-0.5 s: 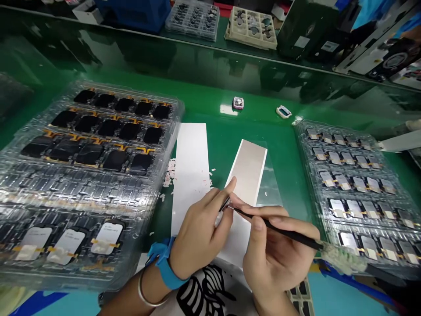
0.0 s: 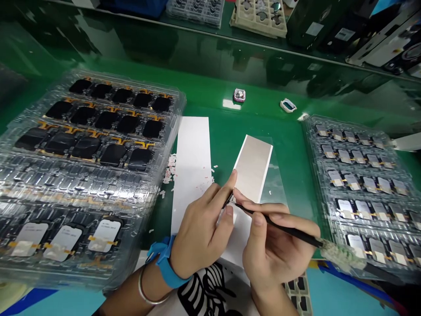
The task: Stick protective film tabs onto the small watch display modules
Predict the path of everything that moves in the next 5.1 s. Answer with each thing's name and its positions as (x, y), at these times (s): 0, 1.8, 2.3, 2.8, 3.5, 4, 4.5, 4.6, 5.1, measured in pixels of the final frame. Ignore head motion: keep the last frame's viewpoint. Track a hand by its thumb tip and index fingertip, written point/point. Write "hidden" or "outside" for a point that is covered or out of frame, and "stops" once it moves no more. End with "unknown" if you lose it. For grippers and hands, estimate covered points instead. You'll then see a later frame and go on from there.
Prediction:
black tweezers with taped grip: (299, 234) hidden (268, 178) (291, 172) (242, 223) (226, 167) (244, 174) (247, 176) (252, 185)
watch display module with orange flex cable: (228, 201) (119, 198) (122, 197) stops
watch display module with orange flex cable: (32, 138) (32, 138) (29, 136) (197, 250) (211, 195) (214, 200) (205, 195) (207, 196) (211, 199)
white backing sheet of beige film tabs: (246, 193) hidden (241, 194) (237, 186) stops
left hand: (230, 206)/(238, 170) (126, 191)/(130, 187) (32, 128)/(23, 130) (195, 251)/(207, 240) (223, 193)/(226, 192) (223, 201)/(223, 206) (210, 192)/(208, 191) (213, 195)/(211, 194) (216, 199)/(214, 195)

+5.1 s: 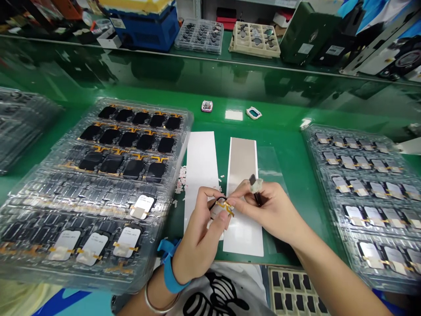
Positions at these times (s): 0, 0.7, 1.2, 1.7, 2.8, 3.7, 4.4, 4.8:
black tweezers with taped grip: (257, 193) (292, 198) (274, 199) (305, 231) (297, 220) (294, 225) (346, 227) (332, 233)
watch display module with orange flex cable: (220, 207) (237, 227) (240, 239) (231, 213) (227, 210) (229, 211) (242, 214) (275, 237)
small beige film tab: hidden (240, 196) (239, 196) (236, 215) (237, 206) (232, 214) (243, 217) (250, 222)
left hand: (224, 206)/(222, 203) (239, 229)/(244, 230) (234, 242)/(247, 239) (223, 205)/(228, 205) (230, 205)/(230, 207) (224, 202)/(228, 205) (237, 209)/(239, 212) (276, 241)/(276, 243)
right hand: (228, 199)/(229, 207) (274, 193)/(263, 201) (250, 196)/(252, 200) (273, 219)/(283, 224) (274, 209)/(283, 212) (262, 212)/(272, 216) (311, 215)/(321, 218) (301, 233)/(303, 233)

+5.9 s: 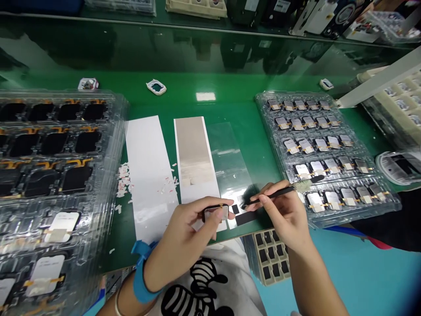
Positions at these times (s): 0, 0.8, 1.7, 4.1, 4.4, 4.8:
black tweezers with taped grip: (283, 191) (278, 256) (254, 223) (236, 189) (195, 264) (187, 235)
watch display module with orange flex cable: (216, 213) (199, 202) (195, 196) (21, 220) stops
watch display module with orange flex cable: outside outside outside outside (119, 252) (154, 206)
small beige film tab: (217, 214) hidden hidden (18, 228) stops
left hand: (223, 207)/(234, 205) (203, 204)/(210, 174) (192, 201)/(199, 164) outside (124, 257)/(133, 255) (161, 203)/(166, 202)
right hand: (262, 195)/(266, 195) (233, 233)/(250, 244) (218, 206)/(228, 210) (223, 182)/(224, 183) (170, 236)/(149, 230) (176, 202)/(161, 197)

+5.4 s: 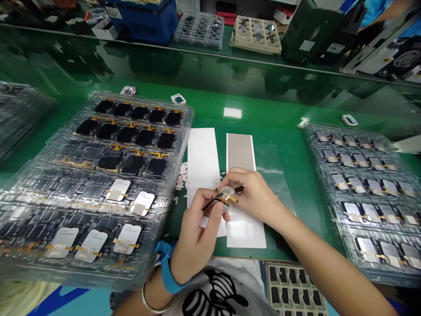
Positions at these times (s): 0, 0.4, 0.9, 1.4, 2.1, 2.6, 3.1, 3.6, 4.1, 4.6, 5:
black tweezers with taped grip: (237, 190) (253, 218) (244, 224) (253, 184) (254, 199) (254, 197) (300, 183) (298, 186) (336, 213) (316, 217) (303, 214)
watch display module with orange flex cable: (216, 205) (210, 199) (213, 201) (211, 203) (217, 204) (220, 205) (250, 220) (261, 218) (250, 205) (246, 207) (243, 207)
small beige film tab: hidden hidden hidden hidden hidden hidden hidden hidden (267, 203) (248, 205) (241, 212)
left hand: (219, 200)/(222, 203) (216, 197)/(220, 198) (220, 198)/(224, 198) (214, 196)/(213, 202) (213, 198)/(217, 202) (218, 200)/(217, 203) (248, 222)/(254, 217) (254, 221)/(260, 224) (244, 198)/(242, 199) (244, 201)/(239, 199) (232, 200)/(236, 200)
right hand: (227, 189)/(223, 191) (231, 197)/(224, 193) (234, 195)/(224, 195) (218, 196)/(221, 202) (221, 198)/(221, 204) (223, 198)/(223, 205) (277, 180)/(269, 187) (272, 184)/(276, 187) (306, 204)/(318, 208) (290, 206)/(298, 208) (277, 206)/(285, 209)

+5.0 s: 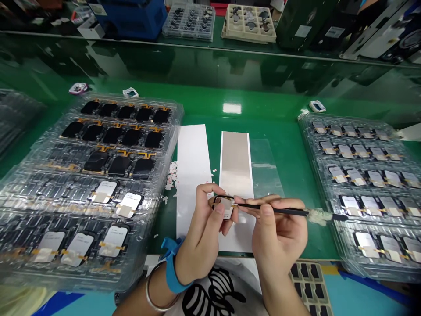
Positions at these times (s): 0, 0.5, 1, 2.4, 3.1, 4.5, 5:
black tweezers with taped grip: (291, 212) (291, 210) (290, 210) (352, 231) (360, 276) (341, 266) (343, 269)
watch display module with orange flex cable: (224, 206) (224, 206) (222, 206) (257, 227) (246, 215) (248, 211) (248, 211)
left hand: (219, 198)/(224, 198) (221, 198)/(224, 199) (223, 199)/(222, 201) (261, 230)/(266, 232) (249, 218)/(264, 194) (251, 219)/(264, 187) (249, 216)/(263, 186)
right hand: (265, 203)/(273, 207) (262, 202)/(271, 206) (261, 202)/(270, 205) (320, 223)/(331, 226) (291, 239)/(325, 254) (283, 233)/(307, 244) (279, 234)/(306, 244)

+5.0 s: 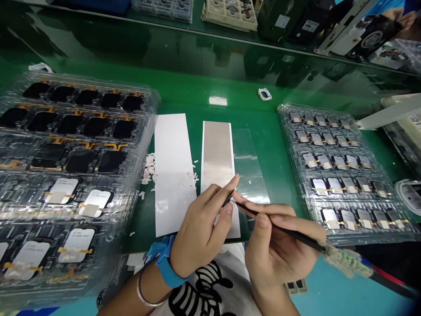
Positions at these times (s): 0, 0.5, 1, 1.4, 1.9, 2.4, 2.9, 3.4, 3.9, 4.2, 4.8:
black tweezers with taped grip: (308, 241) (306, 246) (306, 236) (308, 192) (293, 182) (285, 176) (236, 165) (206, 180) (203, 183) (206, 167) (241, 152)
watch display module with orange flex cable: (228, 198) (229, 198) (227, 199) (206, 237) (15, 197) (22, 197) stops
watch display module with orange flex cable: (49, 155) (49, 155) (49, 155) (49, 155) (49, 155) (50, 153) (170, 169) (172, 168) (173, 169) (175, 170) (205, 186)
left hand: (229, 203)/(241, 172) (228, 203)/(241, 173) (230, 203)/(242, 179) (199, 250)/(221, 218) outside/(20, 188) (54, 151)/(43, 153) (181, 161)/(183, 167) (185, 161)/(185, 169) (184, 165)/(186, 172) (185, 166)/(186, 173) (209, 188)/(207, 189)
right hand: (255, 216)/(277, 222) (252, 218)/(275, 225) (266, 213)/(288, 222) (276, 176)/(284, 188) unknown

